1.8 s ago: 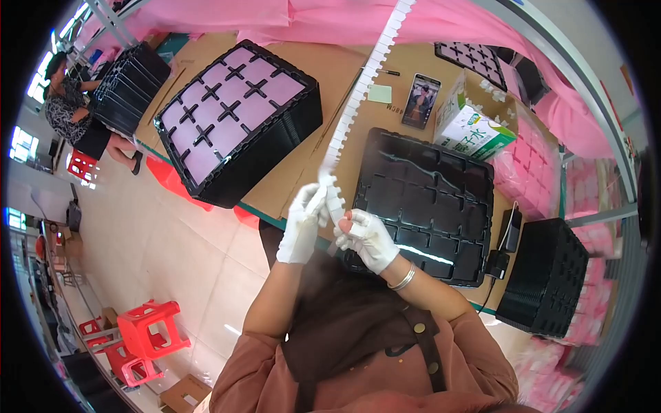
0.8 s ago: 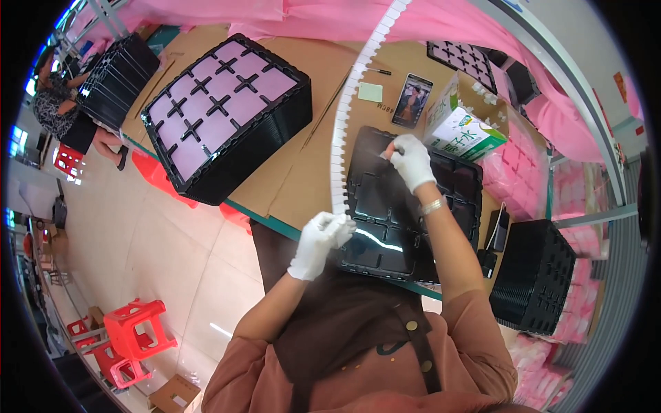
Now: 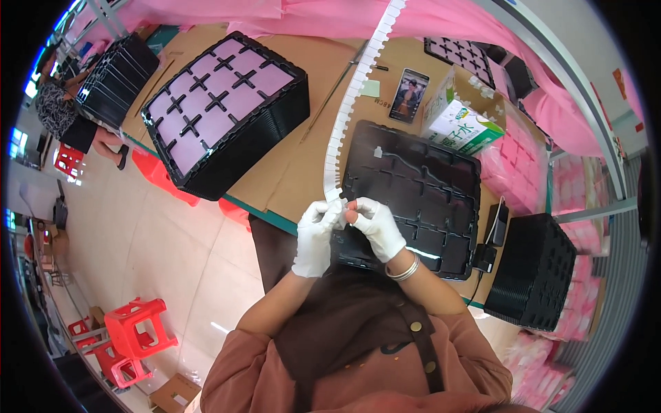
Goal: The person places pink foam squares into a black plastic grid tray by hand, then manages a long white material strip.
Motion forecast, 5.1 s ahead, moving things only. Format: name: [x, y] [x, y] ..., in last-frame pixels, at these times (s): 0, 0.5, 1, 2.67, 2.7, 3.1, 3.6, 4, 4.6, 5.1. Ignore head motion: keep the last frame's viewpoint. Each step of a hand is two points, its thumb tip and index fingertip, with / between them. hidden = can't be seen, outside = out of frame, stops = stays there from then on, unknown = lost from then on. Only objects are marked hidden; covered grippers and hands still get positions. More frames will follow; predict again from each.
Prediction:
long white strip of adhesive tabs: [346, 106] [341, 113] [328, 117] [336, 106] [339, 104] [340, 103] [346, 110] [355, 115] [339, 114] [345, 112]
small white adhesive tab: hidden hidden hidden hidden hidden hidden hidden hidden [449, 234] [453, 253]
left hand: [335, 208]/[337, 213] [348, 214]/[351, 219] [331, 204]/[335, 208] [342, 199]/[343, 207] [343, 200]/[344, 208] [343, 202]/[344, 205] [355, 212]/[360, 212] [357, 216]/[356, 222] [347, 212]/[347, 218] [346, 213]/[347, 218]
right hand: [345, 214]/[345, 211] [353, 232]/[354, 231] [370, 233]/[374, 230] [465, 176]/[466, 176] [470, 175]/[472, 175] [466, 166]/[471, 166] [363, 227]/[362, 226] [367, 228]/[367, 226] [453, 236]/[458, 235] [461, 253]/[463, 247]

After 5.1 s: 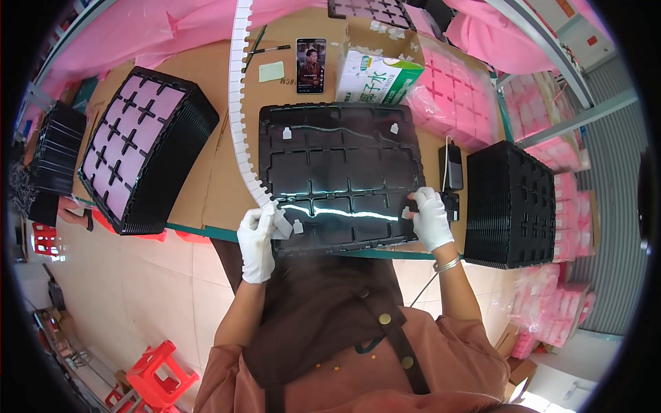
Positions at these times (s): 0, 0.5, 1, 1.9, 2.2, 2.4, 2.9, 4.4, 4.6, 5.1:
long white strip of adhesive tabs: [236, 108] [237, 109] [238, 112] [240, 95] [240, 97] [240, 99] [248, 96] [246, 123] [246, 120] [218, 85]
left hand: [268, 208]/[273, 211] [267, 211]/[272, 214] [267, 212]/[271, 215] [274, 213]/[275, 218] [274, 213]/[276, 218] [273, 213]/[275, 219] [284, 213]/[285, 219] [267, 207]/[274, 209] [264, 205]/[271, 209] [230, 215]/[233, 214]
right hand: [415, 210]/[415, 203] [413, 212]/[410, 208] [416, 217]/[416, 217] [397, 130]/[400, 127] [400, 129]/[400, 129] [410, 134]/[404, 133] [303, 135]/[298, 133] [312, 224]/[310, 221] [316, 228]/[315, 229] [408, 48]/[402, 44]

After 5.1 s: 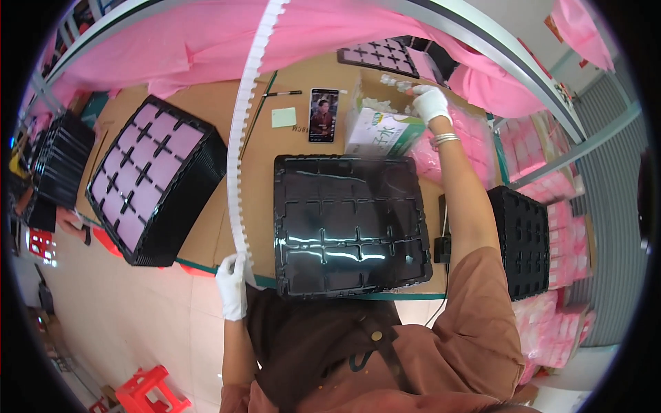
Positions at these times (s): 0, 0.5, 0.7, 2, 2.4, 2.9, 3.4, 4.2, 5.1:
long white strip of adhesive tabs: [238, 129] [271, 120] stops
pink foam sheet of linked squares: hidden [451, 138] [452, 139] [337, 228] [371, 250] [350, 223] stops
left hand: [242, 256]/[244, 254] [209, 250]/[201, 244] [215, 229]/[209, 221] [298, 235]/[296, 230] [288, 283]/[286, 255] [305, 231]/[288, 202] [291, 237]/[271, 214] [329, 203]/[309, 178] [284, 262]/[269, 251]
right hand: [413, 98]/[408, 94] [430, 157]/[430, 152] [436, 154]/[434, 152] [392, 211]/[393, 219] [480, 223]/[466, 218] [403, 181]/[403, 177] [394, 180]/[409, 164] [410, 169]/[405, 165] [431, 234]/[431, 243]

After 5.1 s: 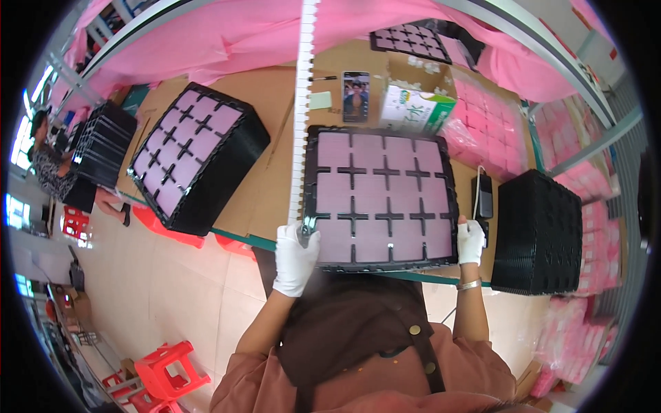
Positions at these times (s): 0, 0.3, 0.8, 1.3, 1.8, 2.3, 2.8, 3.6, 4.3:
long white strip of adhesive tabs: [301, 114] [301, 114] [301, 114] [301, 114] [301, 114] [284, 129] [273, 134] [258, 137] [267, 130]
black plastic grid tray: [380, 198] [354, 176] [182, 154] stops
pink foam sheet of linked squares: [380, 197] [356, 176] [181, 152] stops
left hand: [313, 234]/[300, 223] [288, 252]/[269, 234] [154, 209]/[150, 208] [151, 206]/[136, 212] [202, 227]/[222, 192] [292, 208]/[293, 215] [297, 218]/[300, 223] [280, 210]/[285, 214] [291, 211]/[294, 220]
right hand: [461, 217]/[462, 227] [475, 206]/[474, 209] [389, 222]/[390, 218] [310, 238]/[310, 231] [278, 304]/[287, 297] [325, 226]/[326, 224] [308, 231]/[310, 233] [375, 132]/[379, 137] [303, 219]/[312, 214]

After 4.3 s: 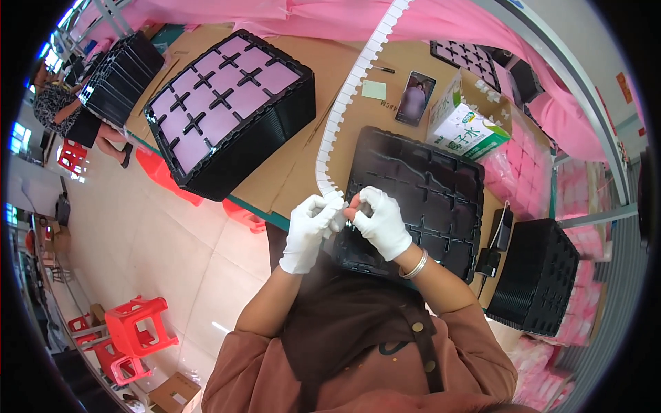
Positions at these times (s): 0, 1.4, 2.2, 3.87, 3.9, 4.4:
long white strip of adhesive tabs: [339, 108] [334, 126] [321, 115] [359, 104] [359, 105] [371, 106]
left hand: [337, 202]/[336, 211] [338, 219]/[336, 225] [323, 188]/[326, 198] [348, 182]/[351, 188] [349, 182]/[352, 188] [369, 200]/[368, 205]
right hand: [347, 213]/[357, 210] [346, 223]/[344, 219] [392, 161]/[391, 161] [470, 180]/[472, 179] [469, 179]/[472, 177] [371, 212]/[369, 211]

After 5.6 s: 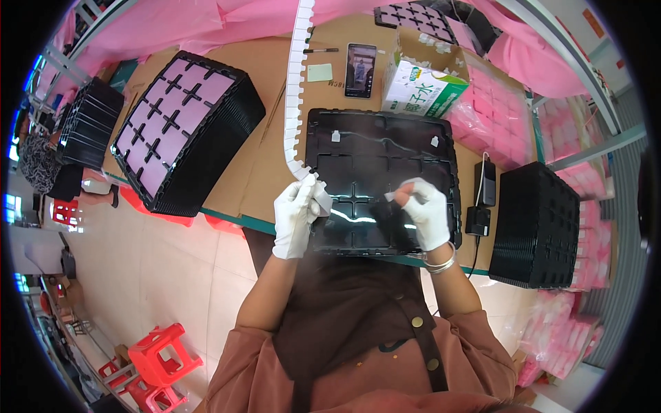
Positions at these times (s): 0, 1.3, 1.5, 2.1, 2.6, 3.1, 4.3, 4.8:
long white strip of adhesive tabs: [292, 103] [296, 102] [289, 103] [301, 101] [304, 94] [308, 95] [320, 89] [319, 86]
left hand: [311, 178]/[319, 183] [311, 182]/[313, 192] [305, 190]/[309, 198] [314, 197]/[317, 200] [315, 199]/[315, 204] [316, 200]/[317, 205] [321, 198]/[324, 202] [319, 197]/[322, 202]
right hand: [397, 196]/[400, 194] [363, 212]/[377, 213] [439, 216]/[446, 218] [448, 163]/[444, 160] [445, 148]/[438, 141] [443, 145]/[441, 143] [347, 136]/[347, 139] [343, 136]/[345, 136]

